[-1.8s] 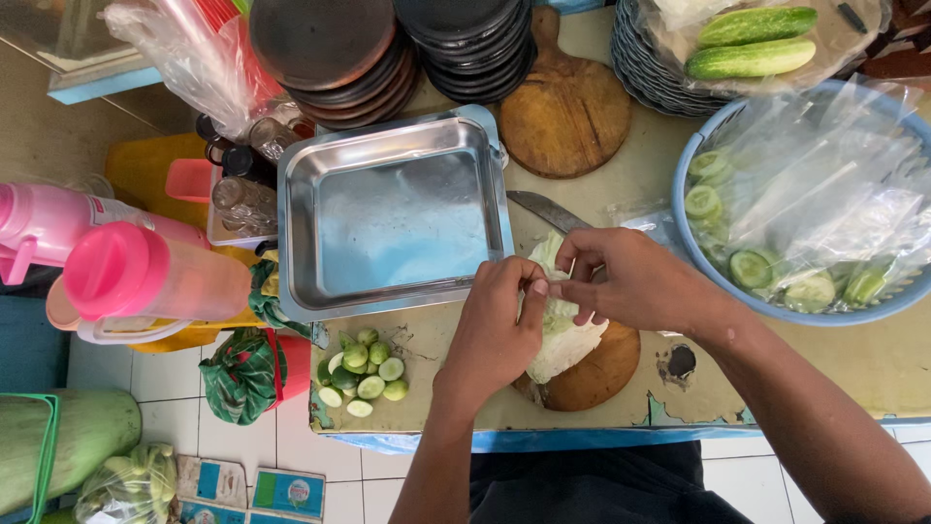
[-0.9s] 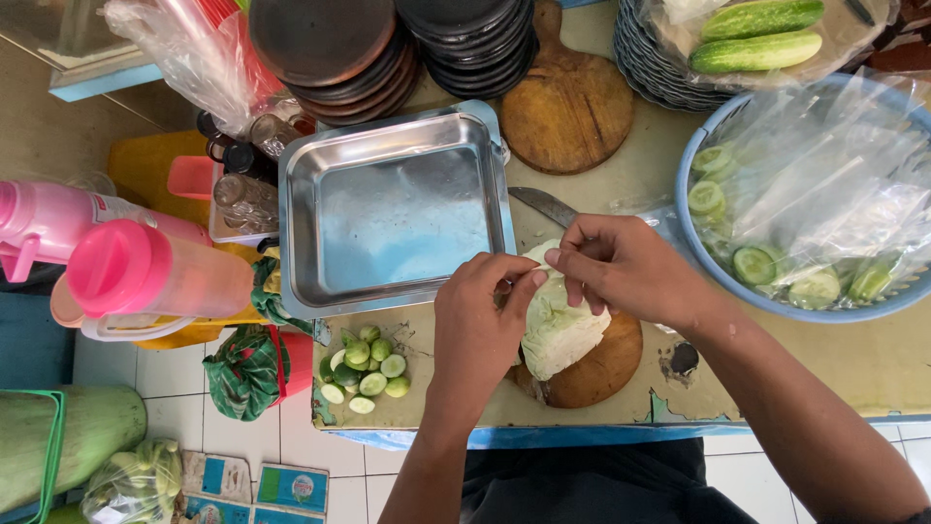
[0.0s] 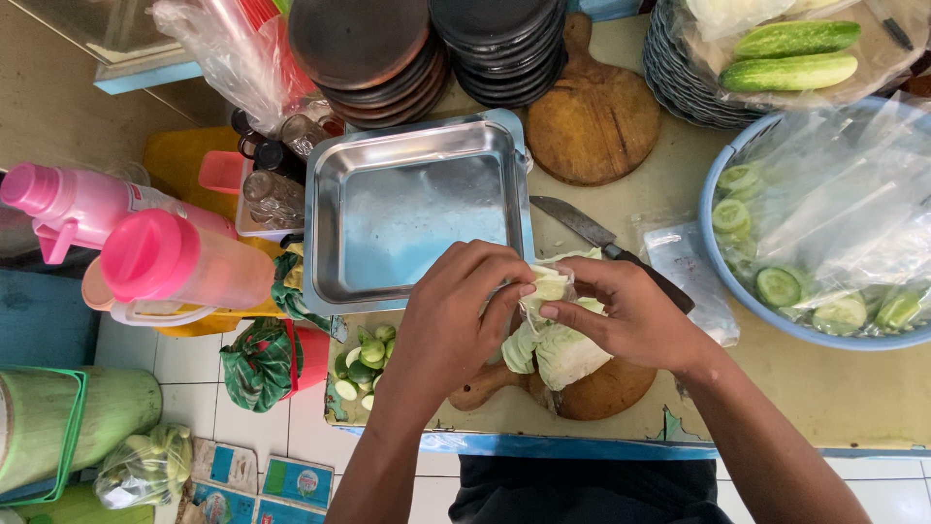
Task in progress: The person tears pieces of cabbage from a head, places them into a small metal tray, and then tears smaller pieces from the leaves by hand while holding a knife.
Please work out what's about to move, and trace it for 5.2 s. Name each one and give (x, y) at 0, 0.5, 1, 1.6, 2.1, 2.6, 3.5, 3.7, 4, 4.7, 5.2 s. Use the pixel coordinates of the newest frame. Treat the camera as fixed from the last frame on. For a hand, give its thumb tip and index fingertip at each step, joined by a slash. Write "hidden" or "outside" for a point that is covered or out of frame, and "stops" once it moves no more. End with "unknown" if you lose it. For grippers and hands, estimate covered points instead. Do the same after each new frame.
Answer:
small clear plastic bag of cabbage and cucumber: (544, 291) (544, 276) (548, 279) (547, 283) (539, 294) (548, 292) (537, 273) (529, 292) (517, 285) (479, 281) (480, 284)
thin cabbage strand: hidden hidden hidden hidden hidden (468, 291) hidden hidden hidden hidden (458, 317)
left hand: (528, 290)/(524, 277) (531, 275)/(527, 267) (547, 297)/(532, 270) (537, 283)/(534, 275) (519, 265)/(517, 275) (457, 279)/(461, 272) (526, 304)/(504, 281) (503, 292)/(514, 285) (496, 297)/(487, 279) (468, 240)/(451, 229) (461, 247)/(433, 204)
right hand: (545, 315)/(535, 289) (550, 281)/(558, 282) (561, 295)/(559, 268) (576, 299)/(560, 278) (566, 302)/(552, 282) (571, 295)/(564, 277) (557, 297)/(567, 275) (543, 300)/(543, 281) (517, 288)/(509, 263) (497, 280)/(485, 267) (496, 278)/(492, 282)

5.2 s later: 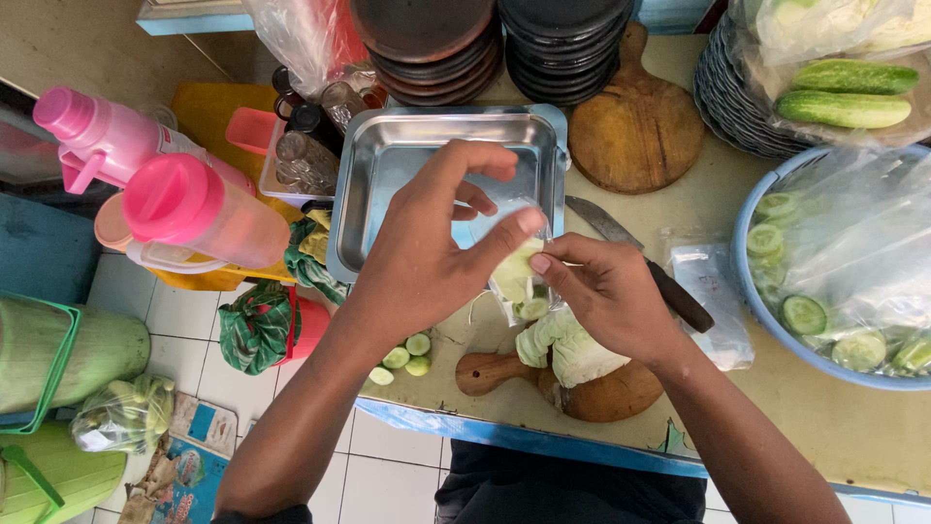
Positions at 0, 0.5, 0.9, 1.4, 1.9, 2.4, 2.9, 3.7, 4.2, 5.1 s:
small clear plastic bag of cabbage and cucumber: (519, 271) (509, 278) (497, 274) (478, 259) (470, 258) (420, 185) (381, 133) (384, 134) (412, 136) (412, 136)
left hand: (530, 223)/(507, 177) (532, 246)/(515, 232) (528, 249)/(512, 228) (503, 224)/(478, 217) (470, 169)/(456, 175) (428, 154)/(414, 151) (348, 118)/(346, 116) (367, 145)/(324, 129) (585, 282)/(619, 270) (620, 303)/(613, 284)
right hand: (538, 267)/(531, 271) (526, 281)/(527, 276) (522, 278)/(524, 269) (520, 268)/(515, 264) (514, 269)/(511, 268) (531, 226)/(530, 192) (549, 235)/(547, 212) (688, 263)/(686, 250) (700, 349)/(698, 340) (647, 307)/(640, 297)

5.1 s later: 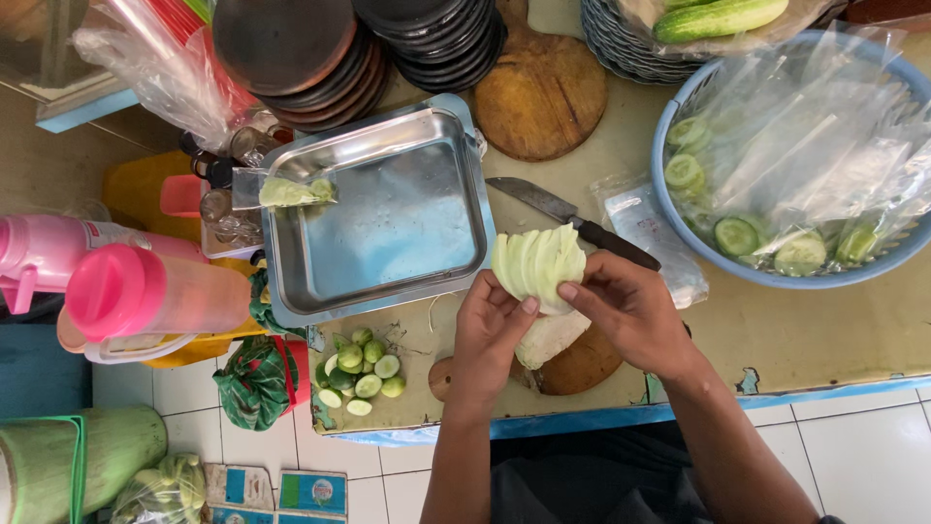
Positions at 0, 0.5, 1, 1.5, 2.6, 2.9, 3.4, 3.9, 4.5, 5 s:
pale green cabbage leaf: (538, 263) (521, 265) (515, 260) (525, 264) (565, 244) (560, 248) (556, 242) (590, 253) (584, 229) (586, 250)
small cabbage stem scrap: hidden hidden hidden hidden hidden hidden hidden (535, 300) (529, 261) (525, 234)
left hand: (533, 295)/(526, 276) (511, 273)/(493, 288) (493, 271)/(507, 259) (523, 282)/(502, 257) (530, 282)/(523, 271) (530, 280)/(517, 264) (536, 284)/(521, 283) (531, 309)/(549, 314) (541, 266)/(540, 255) (585, 245)/(582, 232)
right hand: (564, 289)/(558, 280) (549, 304)/(553, 305) (559, 271)/(566, 243) (531, 306)/(520, 274) (542, 271)/(537, 259) (537, 271)/(536, 254) (537, 271)/(536, 259) (571, 283)/(557, 290) (575, 254)/(566, 252) (591, 263)/(589, 257)

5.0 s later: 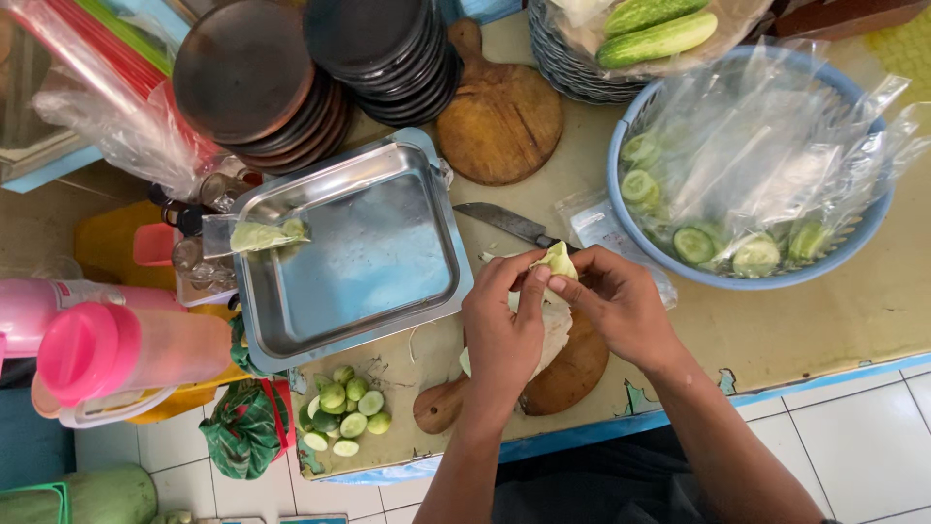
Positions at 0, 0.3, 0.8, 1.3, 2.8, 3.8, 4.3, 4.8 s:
pale green cabbage leaf: (557, 265) (566, 276) (620, 259) (787, 212) (541, 169) (534, 186) (520, 189) (511, 198)
left hand: (545, 269)/(542, 256) (542, 261)/(552, 254) (598, 235)/(599, 224) (691, 89)/(633, 74) (512, 194)/(509, 186) (508, 185)/(503, 181) (498, 184)/(497, 181) (492, 184)/(491, 185)
right hand: (557, 283)/(555, 277) (571, 284)/(567, 282) (624, 280)/(628, 254) (770, 233)/(789, 203) (555, 177)/(557, 155) (556, 189)/(536, 174) (530, 191)/(524, 173) (516, 200)/(512, 186)

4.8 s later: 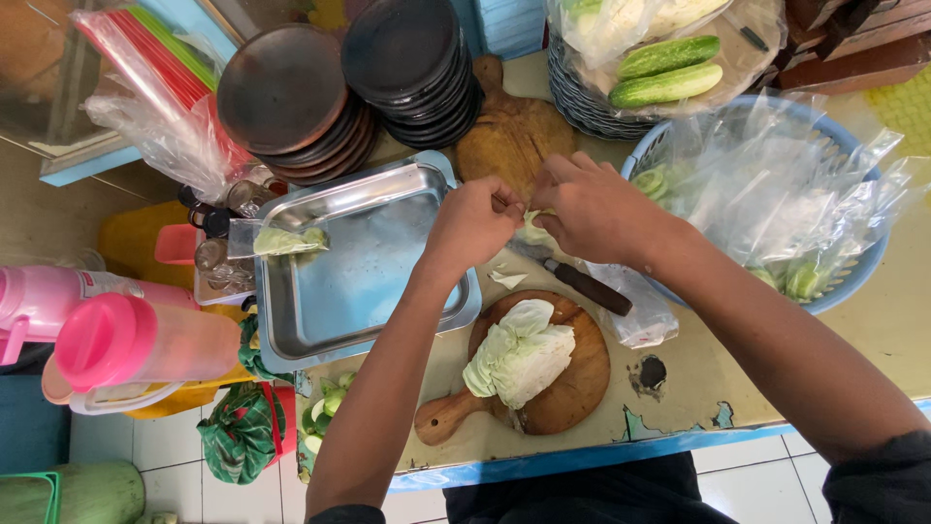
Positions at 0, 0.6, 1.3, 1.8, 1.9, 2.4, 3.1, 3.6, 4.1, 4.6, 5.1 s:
small clear plastic bag of cabbage and cucumber: (281, 239) (281, 239) (281, 239) (281, 239) (281, 239) (281, 239) (281, 239) (281, 239) (281, 239) (280, 250) (252, 221)
small clear plastic bag with cucumber slices: (532, 230) (528, 229) (510, 228) (495, 232) (491, 236) (476, 260) (470, 292) (448, 293) (358, 276) (360, 244) (345, 245)
pale green cabbage leaf: (535, 226) (529, 230) (511, 232) (496, 233) (491, 237) (477, 258) (470, 283) (446, 293) (362, 278) (360, 237) (345, 238)
left hand: (518, 210)/(517, 212) (518, 218)/(516, 215) (503, 218)/(501, 215) (478, 219)/(474, 205) (468, 224)/(466, 208) (463, 269)/(453, 258) (463, 265)/(462, 252) (434, 269)/(431, 262) (348, 256)/(342, 244) (240, 232)/(238, 246) (222, 204)/(228, 195)
right hand: (540, 228)/(537, 215) (549, 218)/(550, 214) (517, 235)/(525, 225) (511, 261)/(496, 214) (509, 256)/(502, 224) (507, 255)/(484, 247) (485, 273)/(473, 224) (457, 278)/(448, 269) (376, 308)/(376, 238) (355, 252)/(355, 246) (340, 251)/(346, 228)

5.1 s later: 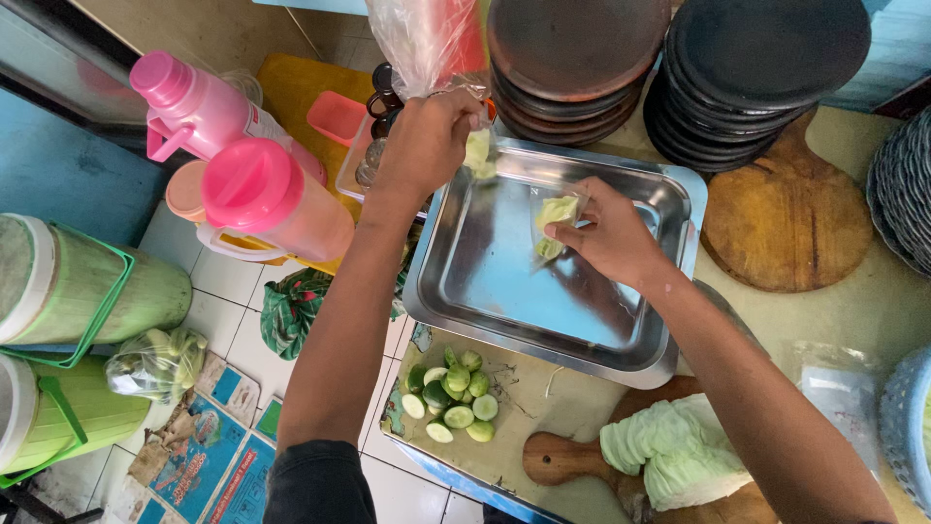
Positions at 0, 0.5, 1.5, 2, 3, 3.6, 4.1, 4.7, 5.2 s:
small clear plastic bag of cabbage and cucumber: (479, 150) (473, 147) (457, 164) stops
small clear plastic bag with cucumber slices: (554, 224) (492, 162) (476, 159) (472, 168) (478, 160) stops
pale green cabbage leaf: (556, 215) (491, 160) (476, 154) (469, 164) (477, 156) stops
wrinkled pale green cabbage leaf: (634, 438) (634, 438) (634, 438) (634, 438) (634, 438) (634, 438) (644, 449) (656, 424) (708, 437)
left hand: (464, 118)/(476, 111) (472, 112)/(475, 104) (437, 118)/(424, 139) (443, 115)/(434, 122) (416, 209)/(371, 188) (695, 476)/(684, 436) outside/(676, 456) (668, 425)/(680, 426) (733, 437)/(729, 418)
right hand: (547, 229)/(561, 205) (485, 203)/(513, 143) (481, 209)/(497, 158) (493, 213)/(496, 177) (528, 244)/(552, 188) (777, 462)/(794, 431) (735, 514)/(761, 496) (757, 512)/(800, 459) (779, 446)/(777, 421)

